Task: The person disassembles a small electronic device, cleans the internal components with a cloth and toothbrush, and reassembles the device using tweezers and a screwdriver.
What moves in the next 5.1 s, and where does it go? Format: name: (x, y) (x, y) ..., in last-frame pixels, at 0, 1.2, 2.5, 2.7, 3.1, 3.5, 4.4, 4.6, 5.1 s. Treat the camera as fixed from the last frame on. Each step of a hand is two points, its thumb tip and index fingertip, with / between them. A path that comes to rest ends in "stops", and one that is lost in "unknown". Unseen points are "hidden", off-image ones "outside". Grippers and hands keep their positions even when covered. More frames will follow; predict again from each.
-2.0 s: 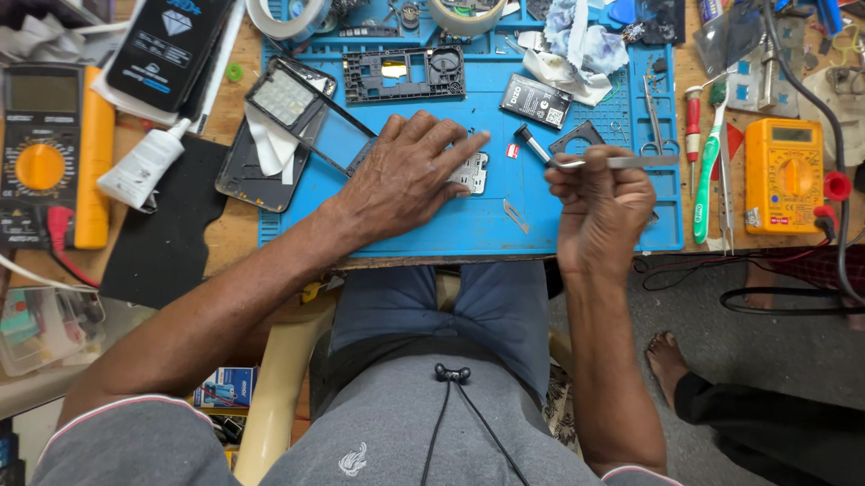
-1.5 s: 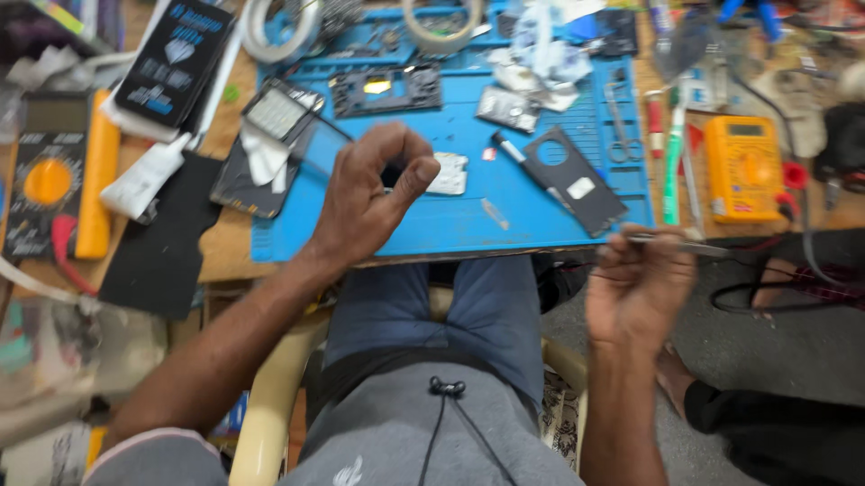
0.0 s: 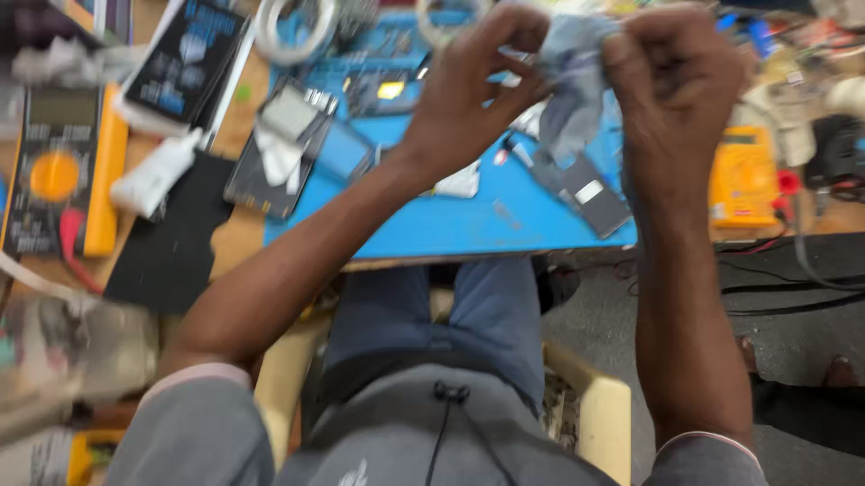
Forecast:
light blue cloth: (574, 84) (502, 195) (483, 190) (483, 191) (481, 190) (517, 193) (513, 189) (516, 187) (518, 181)
left hand: (558, 89)/(561, 28) (449, 206)/(461, 147) (452, 200)/(458, 141) (453, 199)/(455, 146) (452, 200)/(456, 150) (445, 198)/(457, 157) (439, 199)/(458, 150) (440, 196)/(459, 150) (455, 162)/(452, 153)
right hand: (615, 60)/(619, 73) (482, 174)/(494, 165) (454, 192)/(475, 139) (461, 191)/(479, 138) (458, 194)/(482, 140) (492, 191)/(511, 149) (466, 197)/(479, 159) stops

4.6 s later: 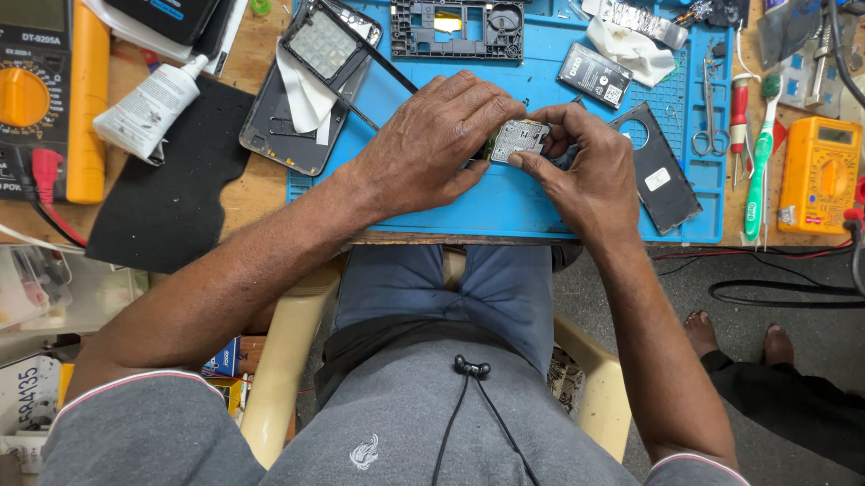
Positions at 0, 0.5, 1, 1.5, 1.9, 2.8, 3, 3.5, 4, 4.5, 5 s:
light blue cloth: (565, 158) (565, 157) (566, 156) (567, 155) (602, 210) stops
phone circuit board with screen: (506, 142) (507, 142) (494, 135) (493, 112) (506, 117) (633, 184) (576, 105) (521, 89) (500, 83) (507, 55) (501, 85)
phone front housing with keypad: (346, 68) (346, 68) (346, 68) (354, 62) (364, 60) (520, 160) (540, 81) (512, 72) (504, 72) (509, 60) (504, 90)
left hand: (482, 162)/(517, 108) (507, 122)/(503, 110) (515, 101)/(512, 80) (320, 84)/outside (318, 67)/outside (514, 187)/(525, 43) (512, 109)/outside (499, 77)/outside (492, 24)/outside (489, 52)/outside (493, 77)/(503, 31)
right hand: (510, 159)/(532, 118) (511, 167)/(529, 125) (518, 156)/(532, 106) (527, 157)/(540, 82) (539, 161)/(562, 75) (665, 239)/(782, 125) (575, 135)/outside (518, 92)/outside (536, 46)/outside (541, 70)/(551, 3) (523, 113)/(523, 78)

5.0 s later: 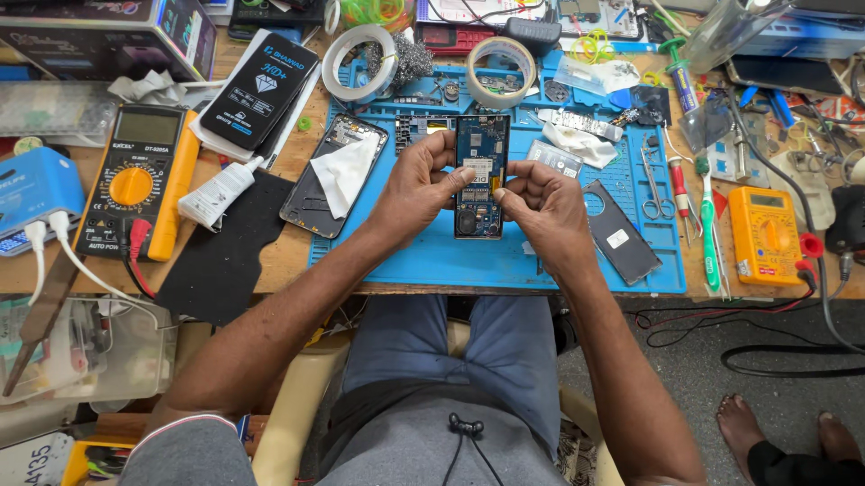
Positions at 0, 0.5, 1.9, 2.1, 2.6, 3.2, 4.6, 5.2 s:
phone circuit board with screen: (480, 177) (494, 190) (490, 204) (490, 201) (491, 210) (494, 195) (490, 183) (491, 151)
phone front housing with keypad: (480, 177) (494, 190) (490, 204) (490, 201) (491, 207) (494, 195) (490, 183) (491, 151)
left hand: (472, 170)/(478, 145) (490, 172)/(488, 158) (498, 175)/(494, 162) (502, 176)/(497, 164) (502, 173)/(498, 164) (480, 202)/(483, 182) (461, 206)/(469, 185) (476, 197)/(476, 174)
right hand: (497, 194)/(495, 173) (513, 166)/(510, 154) (511, 182)/(510, 161) (513, 183)/(515, 162) (523, 174)/(519, 164) (503, 198)/(511, 162) (526, 175)/(540, 130) (487, 208)/(495, 159)

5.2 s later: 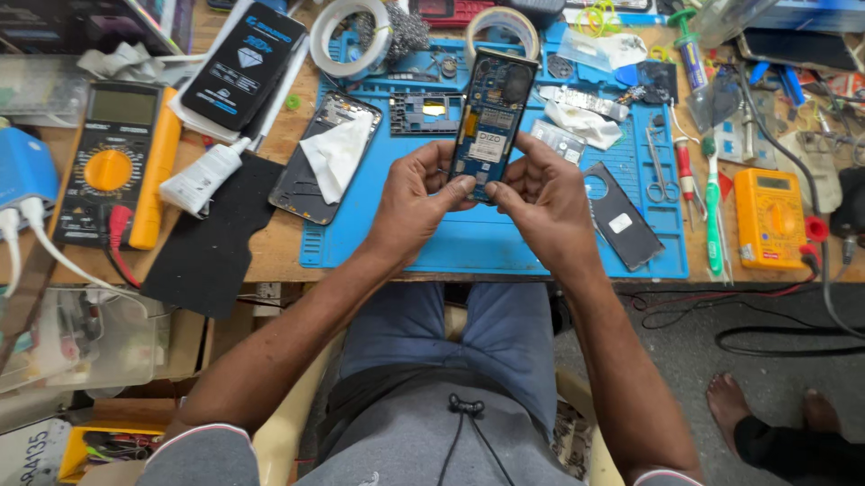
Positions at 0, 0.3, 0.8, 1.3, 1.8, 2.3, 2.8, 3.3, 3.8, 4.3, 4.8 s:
phone circuit board with screen: (491, 128) (453, 140) (322, 58) (435, 177) (410, 179) (380, 180) (379, 183) (381, 175) (383, 175) (378, 174) hidden
phone front housing with keypad: (491, 128) (453, 140) (322, 58) (435, 177) (410, 179) (380, 180) (379, 183) (381, 175) (383, 175) (375, 175) hidden
black phone rear housing frame: (426, 113) (426, 113) (426, 113) (426, 113) (426, 113) (426, 113) (361, 99) (464, 178) (385, 175) (267, 163) (311, 164)
black back cover with round hole: (620, 216) (620, 216) (620, 216) (611, 220) (601, 224) stops
left hand: (474, 179)/(474, 153) (463, 157)/(465, 123) (286, 41)/(274, 14) (394, 168)/(445, 152) (366, 182)/(410, 153) (337, 178)/(373, 145) (335, 178)/(376, 145) (338, 169)/(379, 134) (343, 169)/(378, 136) (360, 175)/(376, 140) (375, 202)/(390, 182)
right hand: (485, 190)/(496, 137) (567, 152)/(566, 127) (486, 174)/(500, 168) (612, 259)/(635, 216) (635, 239)/(649, 211) (543, 149)/(541, 123) (502, 131)/(490, 68) (585, 212)/(604, 119) (473, 215)/(514, 116) (401, 208)/(411, 144) (379, 202)/(386, 137)

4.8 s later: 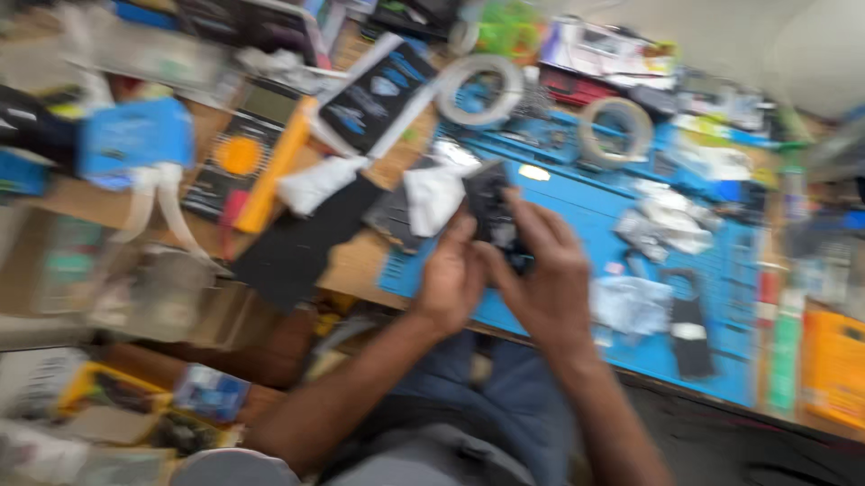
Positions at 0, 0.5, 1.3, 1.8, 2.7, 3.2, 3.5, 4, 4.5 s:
black phone rear housing frame: (497, 216) (396, 222) (521, 249) (548, 263) (572, 218) (577, 216) (553, 259) (550, 277) (544, 277)
left hand: (447, 232)/(471, 220) (405, 240)/(404, 222) (520, 215)/(544, 211) (568, 231)/(571, 216) (541, 270)/(538, 262) (548, 255)/(551, 224) (541, 287)/(550, 258) (537, 288)/(545, 270) (539, 294)/(547, 272)
right hand: (470, 242)/(500, 186) (475, 298)/(489, 259) (551, 242)/(576, 206) (581, 243)/(587, 230) (558, 275)/(560, 256) (556, 283)/(600, 240) (559, 285)/(575, 259) (547, 292)/(564, 276) (542, 296)/(560, 284)

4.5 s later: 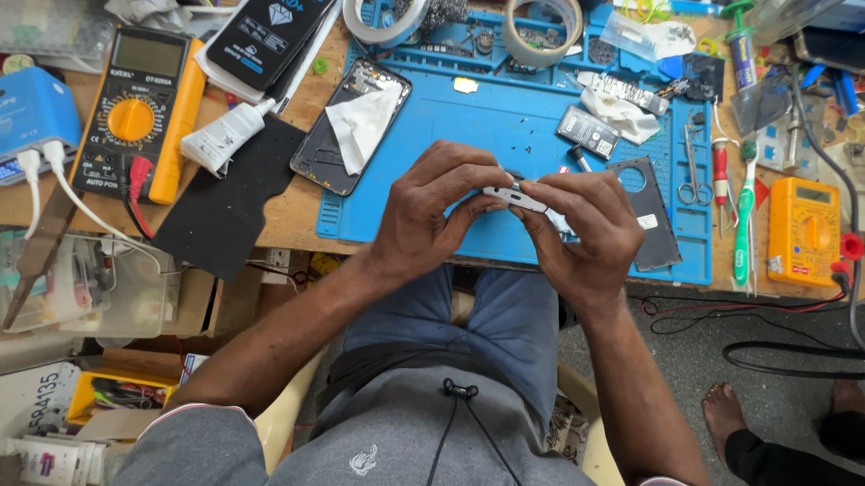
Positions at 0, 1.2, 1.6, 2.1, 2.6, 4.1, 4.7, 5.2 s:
curved metal tweezers: (754, 250) (754, 250) (754, 250) (754, 250) (754, 250) (783, 175) (563, 237) (545, 238)
light blue cloth: (560, 220) (560, 220) (584, 218) (603, 161) (566, 133) stops
black phone rear housing frame: (515, 188) (468, 156) (450, 147) (463, 147) (448, 152) (495, 158) (483, 159) (481, 157)
black and silver screwdriver: (582, 162) (582, 162) (582, 162) (582, 162) (612, 193) (592, 208) stops
left hand: (505, 205)/(508, 177) (431, 155)/(481, 143) (457, 148)/(464, 128) (471, 157)/(468, 127) (462, 155)/(458, 126) (499, 166)/(502, 144) (490, 162)/(487, 139) (497, 166)/(485, 135)
right hand: (515, 208)/(529, 189) (516, 217)/(516, 197) (629, 204)/(630, 192) (626, 186)/(630, 170) (604, 225)/(605, 208) (782, 208)/(803, 199) (531, 214)/(539, 194) (522, 207)/(531, 186)

